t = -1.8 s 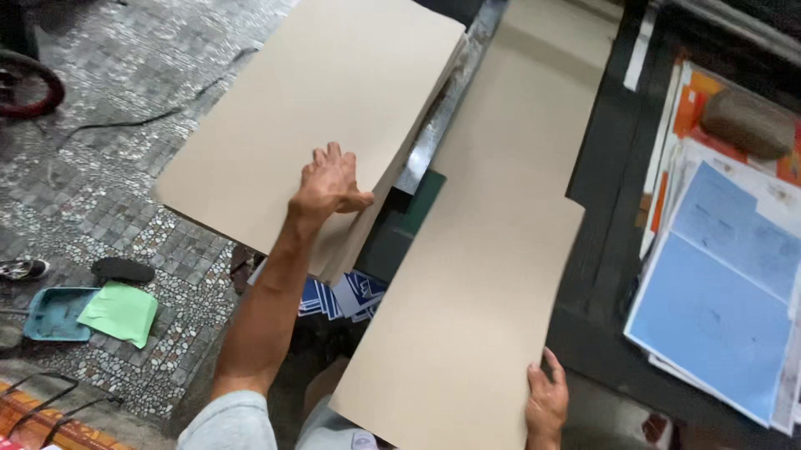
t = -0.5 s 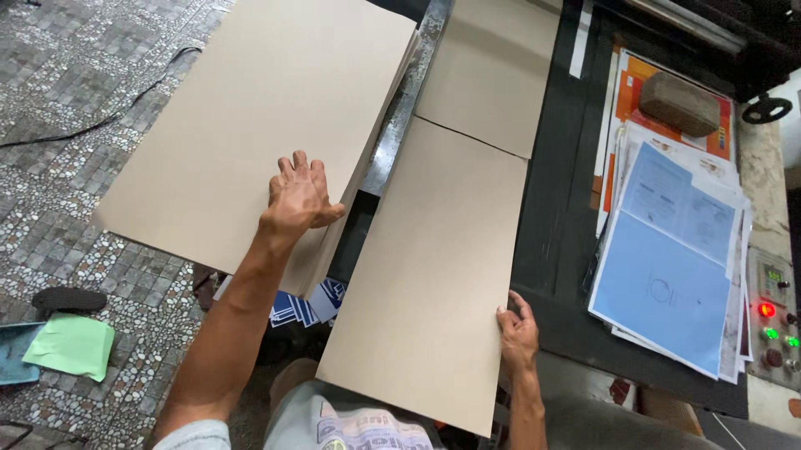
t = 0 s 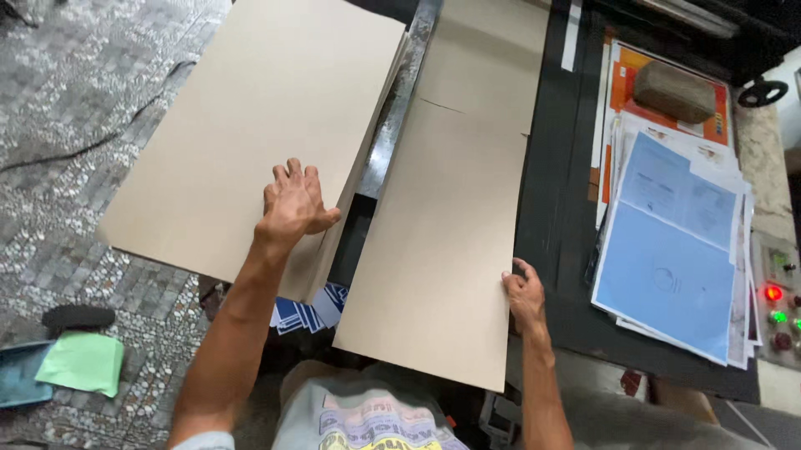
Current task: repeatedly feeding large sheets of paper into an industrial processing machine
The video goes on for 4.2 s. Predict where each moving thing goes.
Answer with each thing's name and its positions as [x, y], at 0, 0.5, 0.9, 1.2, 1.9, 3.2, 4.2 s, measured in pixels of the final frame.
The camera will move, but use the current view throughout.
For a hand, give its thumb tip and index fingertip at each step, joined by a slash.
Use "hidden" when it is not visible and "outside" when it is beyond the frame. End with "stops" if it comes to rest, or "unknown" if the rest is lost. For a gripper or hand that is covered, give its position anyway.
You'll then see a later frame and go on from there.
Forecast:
large beige paper sheet: [436, 240] [456, 208] [451, 193] [455, 181] [498, 33] stops
large beige paper sheet: [263, 125] [263, 125] [263, 125] [260, 126] [351, 200] [453, 300] [434, 285]
left hand: [338, 210]/[307, 186] [344, 208]/[307, 183] [337, 212]/[307, 189] [332, 209]/[304, 197] [427, 275]/[418, 261] [338, 205]/[307, 179] [335, 206]/[306, 181]
right hand: [509, 275]/[517, 261] [507, 239]/[512, 233] [506, 221]/[511, 218] [510, 209]/[517, 207] [426, 237]/[417, 235] [514, 363]/[509, 347] [496, 352]/[492, 340]

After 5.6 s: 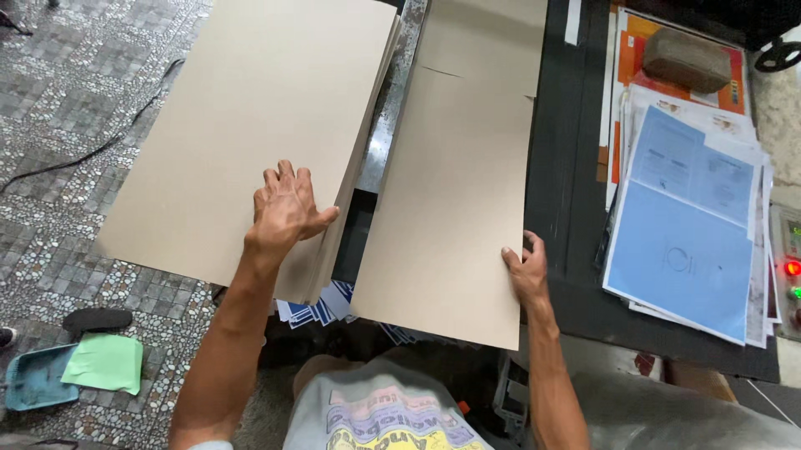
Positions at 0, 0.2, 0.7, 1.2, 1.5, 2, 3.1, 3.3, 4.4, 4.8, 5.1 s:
large beige paper sheet: [451, 202] [452, 194] [455, 172] [463, 110] stops
large beige paper sheet: [260, 131] [260, 131] [248, 128] [353, 195] [471, 238] [469, 297] [437, 314] [433, 307] [440, 239] [447, 215] [448, 200]
left hand: [337, 211]/[302, 190] [336, 207]/[302, 190] [318, 198]/[316, 204] [420, 282]/[420, 265] [334, 211]/[316, 198] [339, 210]/[309, 185] [337, 204]/[308, 181] [337, 205]/[307, 182] [332, 208]/[303, 191] stops
right hand: [506, 251]/[524, 233] [512, 236]/[524, 222] [510, 208]/[511, 197] [428, 243]/[426, 223] [536, 305]/[532, 291] [535, 359]/[529, 346] [508, 364]/[501, 351] [505, 357]/[497, 344] [506, 288]/[517, 278] [511, 263]/[516, 257] [514, 245]/[515, 240]

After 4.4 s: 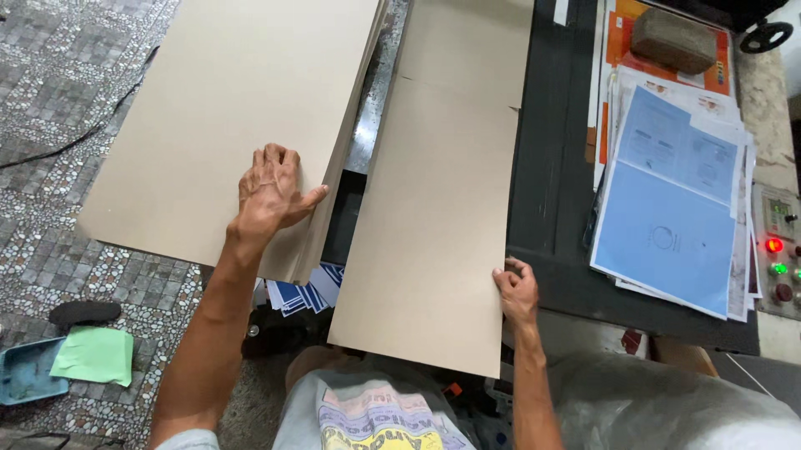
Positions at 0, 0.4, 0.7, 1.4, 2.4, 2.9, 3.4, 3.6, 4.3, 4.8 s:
large beige paper sheet: [432, 222] [441, 199] [441, 185] [446, 153] [440, 72] stops
large beige paper sheet: [240, 106] [240, 106] [240, 106] [240, 106] [326, 198] [472, 268] [441, 286] [437, 289] [424, 277] [428, 243]
left hand: [323, 190]/[292, 173] [324, 189]/[293, 173] [320, 187]/[294, 174] [315, 183]/[296, 177] [414, 257]/[397, 269] [332, 186]/[287, 153] [325, 180]/[283, 151] [324, 181]/[284, 156] stops
right hand: [497, 271]/[508, 261] [502, 245]/[507, 240] [505, 228]/[506, 223] [508, 191]/[508, 188] [393, 207]/[389, 205] [542, 314]/[539, 298] [514, 324]/[511, 310] [510, 321]/[505, 306] [498, 315]/[491, 301] [489, 281]/[487, 269]

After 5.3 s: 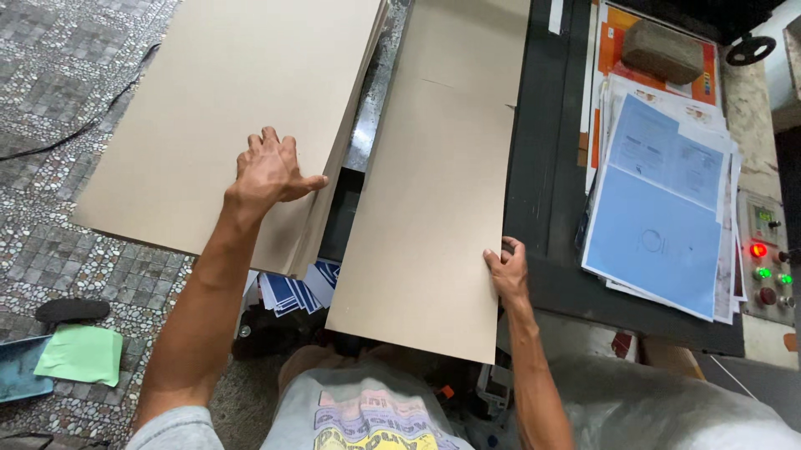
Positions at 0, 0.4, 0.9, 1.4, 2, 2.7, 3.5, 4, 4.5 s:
large beige paper sheet: [429, 212] [436, 193] [446, 164] [447, 148] [452, 73] stops
large beige paper sheet: [240, 106] [240, 106] [240, 106] [240, 106] [231, 100] [399, 216] [417, 291] [410, 283] [418, 252]
left hand: [324, 180]/[287, 156] [324, 180]/[287, 155] [327, 178]/[286, 155] [325, 182]/[286, 155] [315, 176]/[305, 179] [325, 173]/[307, 156] [326, 173]/[292, 151] [326, 175]/[293, 149] [323, 175]/[291, 155]
right hand: [491, 252]/[506, 239] [493, 228]/[502, 219] [501, 200]/[501, 195] [508, 177]/[507, 179] [471, 162]/[476, 153] [486, 258]/[488, 241] [488, 329]/[481, 319] [484, 320]/[476, 308] [483, 288]/[479, 276]

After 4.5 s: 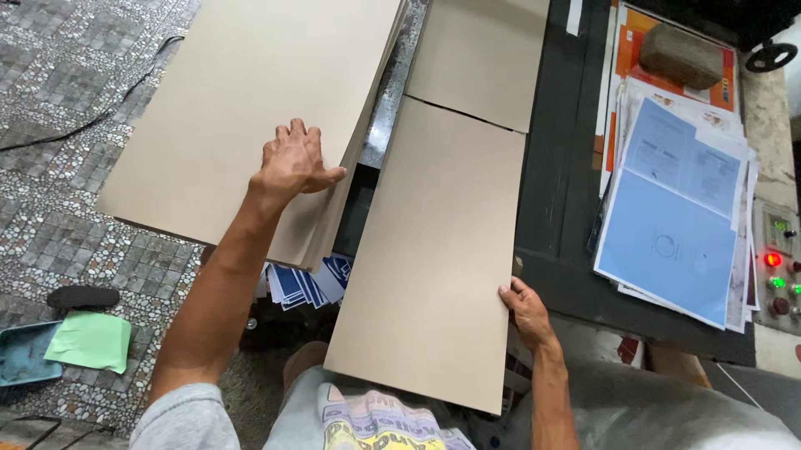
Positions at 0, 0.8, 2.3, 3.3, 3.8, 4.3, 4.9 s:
large beige paper sheet: [436, 247] [441, 210] [463, 78] stops
large beige paper sheet: [263, 98] [263, 98] [299, 114] [460, 276] [443, 283] [431, 287] [422, 258]
left hand: [343, 168]/[311, 148] [344, 172]/[311, 147] [368, 175]/[355, 188] [345, 172]/[304, 139] [337, 165]/[299, 149] [336, 167]/[298, 160] [337, 166]/[299, 157]
right hand: [496, 286]/[492, 274] [501, 245]/[515, 236] [432, 191]/[416, 196] [519, 346]/[515, 335] [510, 334]/[503, 319] [501, 332]/[514, 307] [491, 321]/[504, 295]

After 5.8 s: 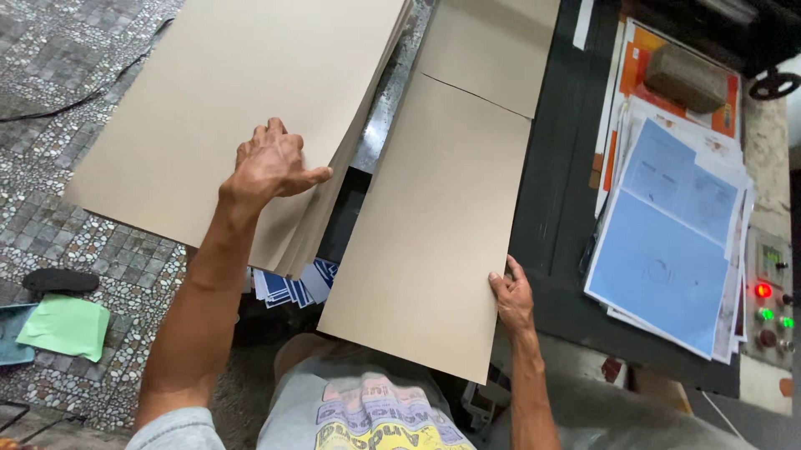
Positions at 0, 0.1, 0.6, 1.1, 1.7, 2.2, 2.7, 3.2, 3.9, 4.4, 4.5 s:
large beige paper sheet: [436, 219] [437, 215] [441, 194] [457, 171] [489, 66] stops
large beige paper sheet: [250, 100] [250, 100] [250, 100] [250, 100] [254, 91] [343, 177] [453, 267] [434, 286] [423, 288] [424, 264] [427, 257]
left hand: [325, 172]/[296, 161] [326, 172]/[295, 161] [326, 174]/[294, 161] [324, 177]/[294, 167] [319, 167]/[305, 175] [426, 269]/[417, 253] [342, 190]/[307, 151] [335, 182]/[305, 148] [331, 180]/[305, 151] stops
right hand: [491, 275]/[505, 254] [490, 269]/[507, 248] [503, 237]/[511, 227] [509, 211]/[511, 205] [484, 190]/[487, 181] [418, 220]/[417, 200] [515, 330]/[514, 315] [498, 345]/[496, 331] [492, 342]/[488, 328] [488, 325]/[484, 312] [490, 318]/[484, 305]

